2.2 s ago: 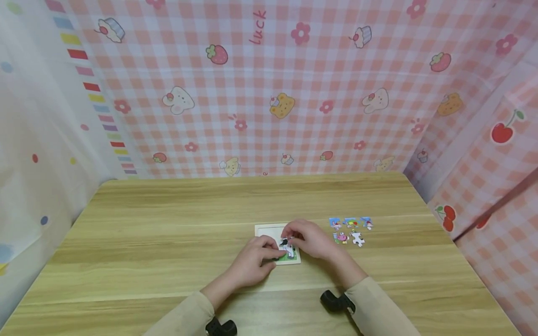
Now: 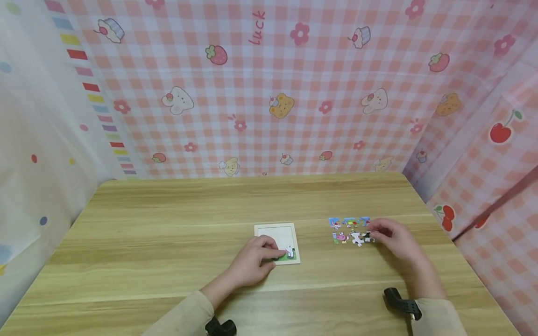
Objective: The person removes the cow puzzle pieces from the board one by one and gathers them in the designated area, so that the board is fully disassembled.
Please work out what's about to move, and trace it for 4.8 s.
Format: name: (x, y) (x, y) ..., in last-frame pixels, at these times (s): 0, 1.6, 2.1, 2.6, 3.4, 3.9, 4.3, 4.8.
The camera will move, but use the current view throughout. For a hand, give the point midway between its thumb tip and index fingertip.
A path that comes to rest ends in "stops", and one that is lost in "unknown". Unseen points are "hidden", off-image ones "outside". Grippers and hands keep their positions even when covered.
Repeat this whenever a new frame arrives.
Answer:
right hand: (362, 229) (362, 230) (362, 230) (361, 226) (319, 230) (291, 239) (276, 245) (266, 248)

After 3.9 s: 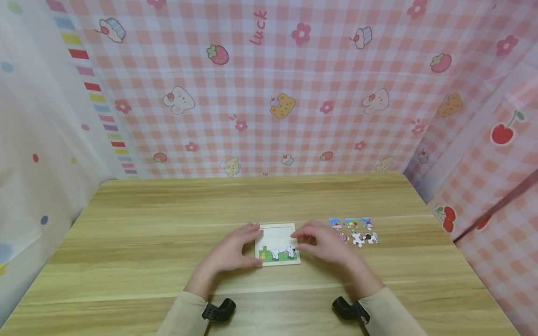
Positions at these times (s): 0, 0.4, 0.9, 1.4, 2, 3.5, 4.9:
right hand: (291, 239) (277, 245) (267, 248) (264, 249) (264, 250) (264, 250) (265, 245)

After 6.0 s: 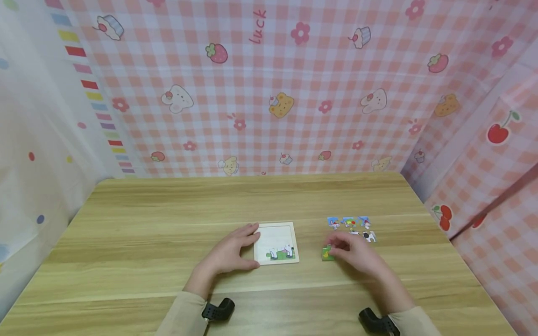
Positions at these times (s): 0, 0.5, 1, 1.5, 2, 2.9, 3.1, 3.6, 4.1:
green puzzle piece with yellow figure: (328, 253) (343, 252) (343, 253) (343, 253) (342, 253) hidden hidden (342, 253) (342, 253)
right hand: (323, 245) (337, 243) (337, 244) (336, 243) (336, 245) (317, 243) (304, 244) (280, 247) (272, 248)

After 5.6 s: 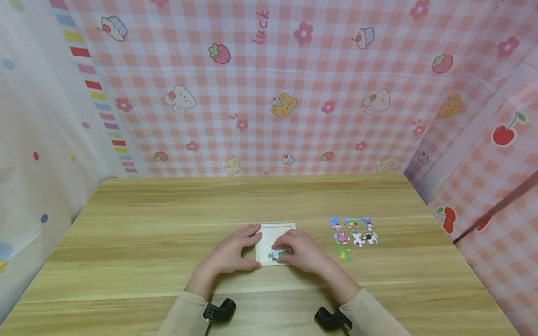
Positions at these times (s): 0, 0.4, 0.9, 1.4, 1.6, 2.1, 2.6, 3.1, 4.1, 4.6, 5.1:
cow front legs puzzle piece: (277, 256) (276, 255) (276, 254) (276, 255) (276, 255) (277, 255) (291, 254) (314, 255) (355, 254) (362, 253) (362, 253)
right hand: (274, 251) (274, 250) (274, 250) (274, 249) (275, 248) (275, 248) (288, 247) (310, 248) (348, 245) (355, 245) (355, 245)

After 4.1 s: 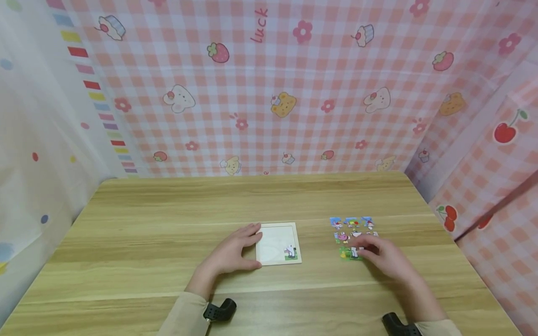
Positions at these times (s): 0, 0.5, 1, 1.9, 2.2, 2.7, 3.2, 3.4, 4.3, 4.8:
right hand: (348, 245) (356, 244) (356, 244) (354, 241) (342, 242) (313, 245) (294, 245) (291, 246) (284, 250) (284, 251)

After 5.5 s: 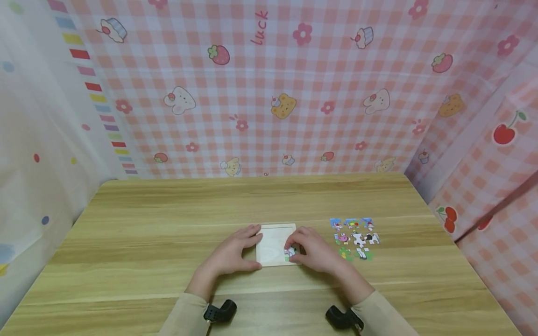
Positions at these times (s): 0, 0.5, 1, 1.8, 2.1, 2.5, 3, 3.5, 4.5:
cow hind legs corner puzzle piece: (290, 254) (289, 254) (290, 253) (313, 250) (327, 250) (347, 250) (365, 250) (381, 252) (381, 252)
right hand: (285, 250) (286, 248) (287, 247) (309, 243) (323, 242) (340, 241) (360, 241) (373, 242) (374, 241)

